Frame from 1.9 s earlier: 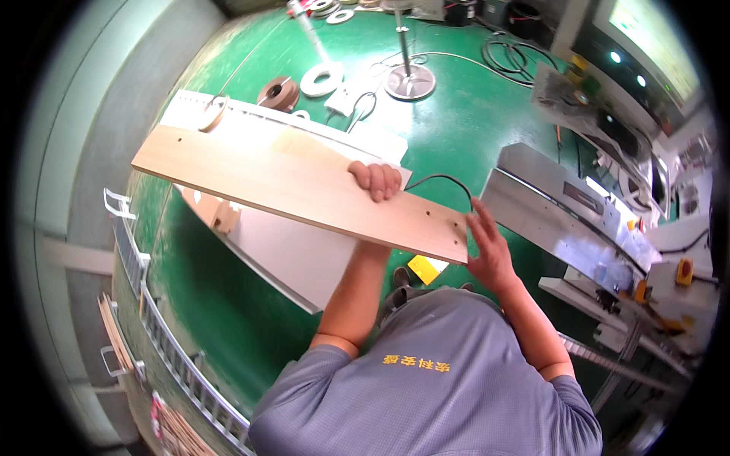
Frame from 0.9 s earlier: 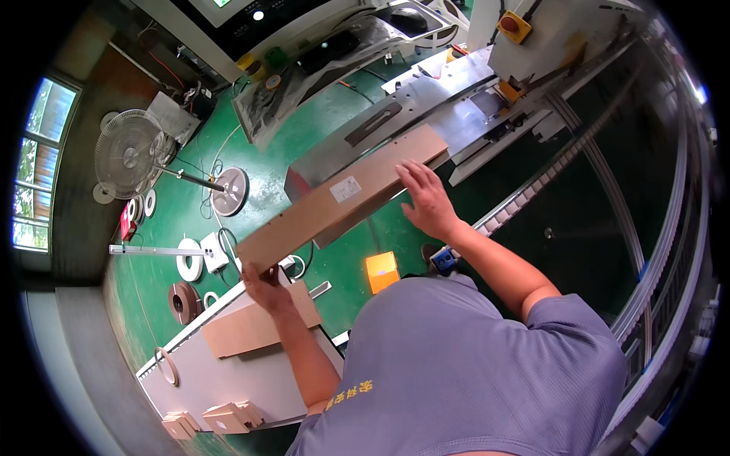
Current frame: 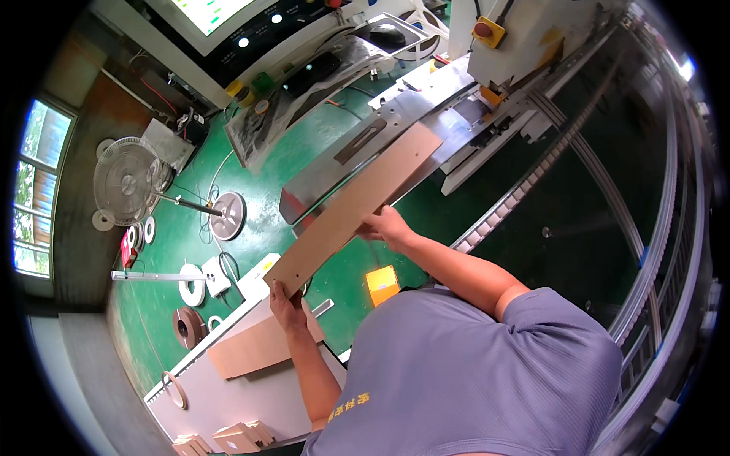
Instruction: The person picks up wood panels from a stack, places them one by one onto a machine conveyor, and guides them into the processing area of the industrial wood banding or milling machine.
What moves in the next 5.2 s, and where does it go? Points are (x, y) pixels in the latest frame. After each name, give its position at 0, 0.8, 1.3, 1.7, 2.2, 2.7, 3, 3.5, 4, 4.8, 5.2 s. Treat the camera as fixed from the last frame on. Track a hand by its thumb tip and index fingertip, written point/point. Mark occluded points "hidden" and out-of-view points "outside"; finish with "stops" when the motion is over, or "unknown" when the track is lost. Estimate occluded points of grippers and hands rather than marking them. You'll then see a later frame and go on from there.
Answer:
long narrow wood panel: (356, 204) (407, 151) (442, 130) (461, 111) hidden hidden hidden hidden hidden hidden hidden
stack of wide wood panels: hidden hidden hidden (192, 449) (192, 449) (192, 449) (192, 449) (192, 449) (192, 449) (212, 432) (216, 431)
left hand: (274, 282)/(278, 277) (341, 232)/(342, 223) (406, 179)/(403, 170) (415, 210)/(412, 200) (404, 377)/(409, 376) (414, 430)/(414, 426) (428, 442)/(429, 439) outside outside (192, 439)/(196, 436) (198, 435)/(203, 432)
right hand: (364, 217)/(364, 206) (408, 162)/(438, 150) (454, 125)/(470, 122) (436, 136)/(438, 139) (348, 297)/(336, 295) (348, 378)/(328, 368) (346, 384)/(329, 366) (355, 371)/(357, 354) (316, 419)/(319, 410) outside outside

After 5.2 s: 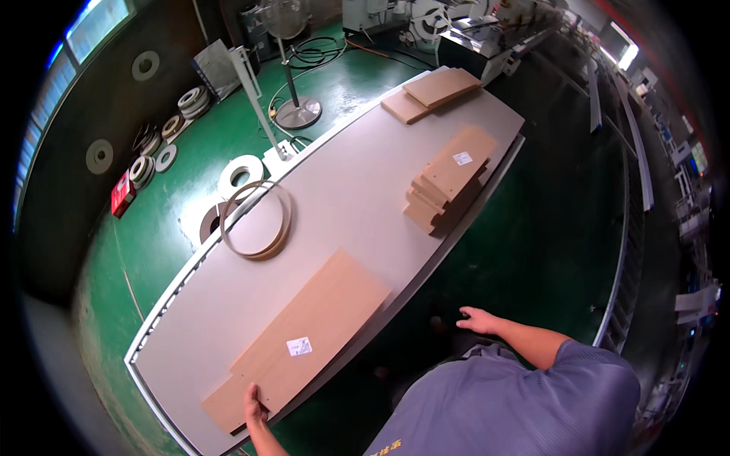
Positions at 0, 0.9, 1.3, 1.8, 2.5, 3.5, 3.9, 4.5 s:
stack of wide wood panels: (310, 333) (420, 193) (454, 138) (457, 131) stops
stack of short wood panels: (456, 166) (486, 119) (497, 92) (492, 98) (501, 86) stops
wide long wood panel: (225, 407) (225, 407) (225, 407) (225, 407) (263, 403) (494, 133) (556, 114) (553, 75)
left hand: (250, 385)/(257, 380) (343, 266)/(339, 270) (389, 205)/(376, 216) (368, 221)/(348, 241) (317, 380)/(320, 385) (523, 130)/(527, 123) (511, 73)/(513, 72) (509, 74)/(506, 73)
right hand: (457, 322)/(461, 307) (480, 129)/(475, 136) (493, 105)/(490, 112) (501, 107)/(494, 114) (532, 207)/(527, 206) (552, 157)/(547, 153) (586, 150)/(584, 148) (580, 107)/(578, 107)

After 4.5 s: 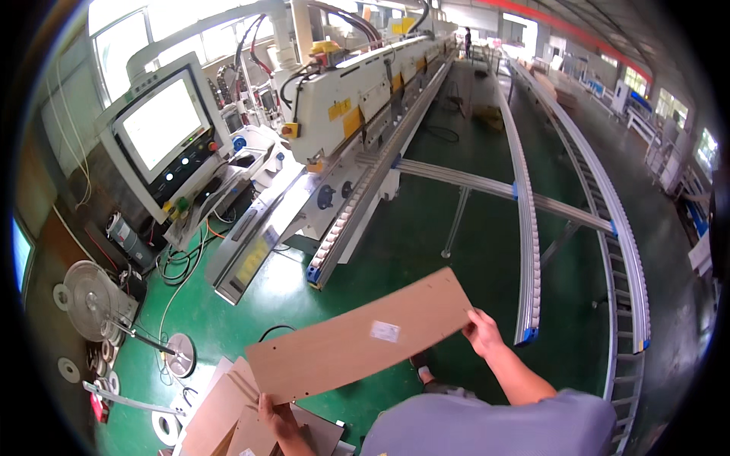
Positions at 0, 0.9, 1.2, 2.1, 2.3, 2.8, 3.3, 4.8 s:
wide long wood panel: (363, 339) (272, 239) (271, 213) (305, 187) (315, 181) (313, 165) hidden hidden
short wood panel with label: hidden (248, 442) (248, 442) (248, 442) (248, 442) (257, 449) (237, 313) (287, 190)
left hand: (264, 396)/(267, 385) (249, 335)/(252, 328) (246, 304)/(261, 306) (281, 282)/(294, 288) (285, 373)/(294, 372) (297, 445)/(300, 446) (276, 323)/(267, 327) (328, 346)/(330, 350)
right hand: (470, 312)/(466, 311) (305, 232)/(311, 228) (295, 238)/(311, 227) (335, 185)/(337, 188) (337, 177)/(339, 177) (302, 253)/(296, 254) (289, 293)/(285, 299) (293, 226)/(309, 212)

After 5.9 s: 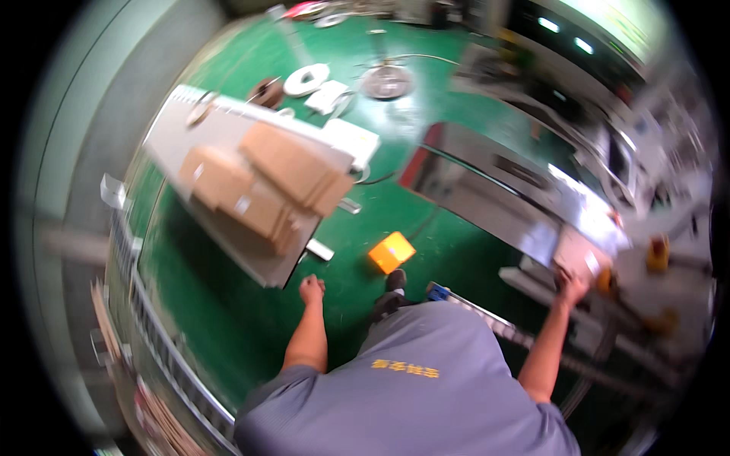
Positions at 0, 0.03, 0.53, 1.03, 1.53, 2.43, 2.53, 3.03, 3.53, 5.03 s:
short wood panel with label: (589, 262) (592, 263) (606, 275) hidden hidden hidden hidden hidden hidden hidden
short wood panel with label: (252, 210) (252, 210) (252, 211) (295, 228) (455, 221) (554, 239) (555, 239) (557, 240) (560, 241) (610, 293)
left hand: (313, 275)/(317, 278) (302, 274)/(306, 277) (272, 233)/(269, 239) (326, 251)/(325, 242) (440, 236)/(442, 233) (382, 279)/(383, 276) (375, 284)/(376, 281) (377, 281)/(378, 282) (464, 234)/(467, 225) (268, 243)/(267, 249)
right hand: (573, 268)/(574, 269) (577, 269)/(577, 270) (580, 272)/(588, 273) (469, 271)/(468, 254) (485, 264)/(477, 264) (518, 241)/(540, 257) (514, 239)/(536, 255) (515, 240)/(536, 252) (514, 241)/(535, 251) (525, 262)/(536, 248)

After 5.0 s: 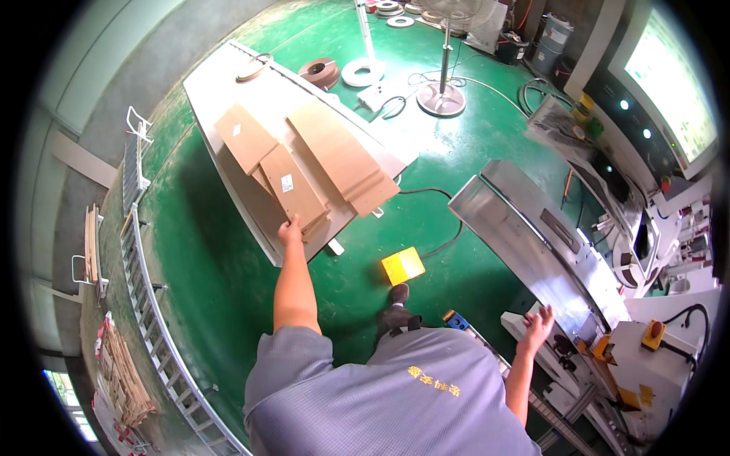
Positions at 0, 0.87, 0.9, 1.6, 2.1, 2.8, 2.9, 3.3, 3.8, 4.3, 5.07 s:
short wood panel with label: (292, 188) (497, 241) (498, 247) (559, 292) (560, 290) (575, 309) (578, 314) (590, 334) (598, 354) hidden hidden
short wood panel with label: hidden (299, 184) (299, 184) (299, 184) (299, 184) (299, 184) (299, 184) (299, 184) (299, 184) (301, 202) (501, 247)
left hand: (298, 214)/(294, 219) (484, 275)/(485, 273) (485, 274)/(486, 274) (499, 278)/(509, 264) (502, 281)/(511, 270) (516, 311)/(526, 304) (519, 316)/(530, 309) (532, 335)/(541, 331) (359, 209)/(352, 204) (311, 235)/(311, 233) (499, 276)/(502, 270)
right hand: (538, 316)/(551, 307) (497, 303)/(491, 296) (501, 307)/(495, 301) (536, 310)/(552, 318) (526, 293)/(545, 305) (538, 308)/(555, 321) (541, 312)/(557, 324) (565, 337)/(574, 346) (575, 352)/(577, 353) (504, 297)/(504, 286) (519, 341)/(522, 331)

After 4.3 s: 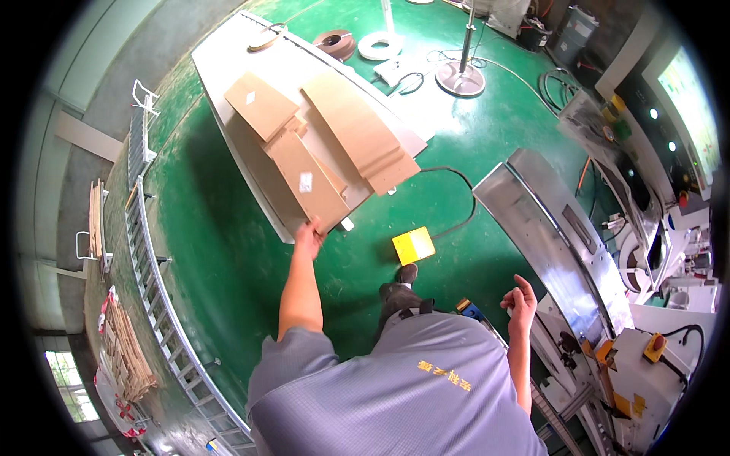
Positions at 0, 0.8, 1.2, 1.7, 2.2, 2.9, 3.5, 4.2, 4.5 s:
short wood panel with label: (307, 182) (518, 239) (570, 286) (578, 298) (580, 299) (581, 302) (589, 319) (602, 346) hidden
left hand: (317, 217)/(318, 215) (512, 267)/(515, 262) (525, 260)/(538, 245) (543, 278)/(556, 251) (531, 267)/(542, 252) (468, 277)/(476, 271) (540, 314)/(546, 313) (390, 199)/(385, 191) (314, 195)/(301, 198)
right hand: (516, 289)/(516, 278) (527, 334)/(530, 324) (538, 370)/(543, 366) (537, 363)/(544, 358) (540, 272)/(564, 272) (535, 290)/(566, 300) (552, 313)/(577, 324) (563, 340)/(582, 343) (536, 313)/(563, 300)

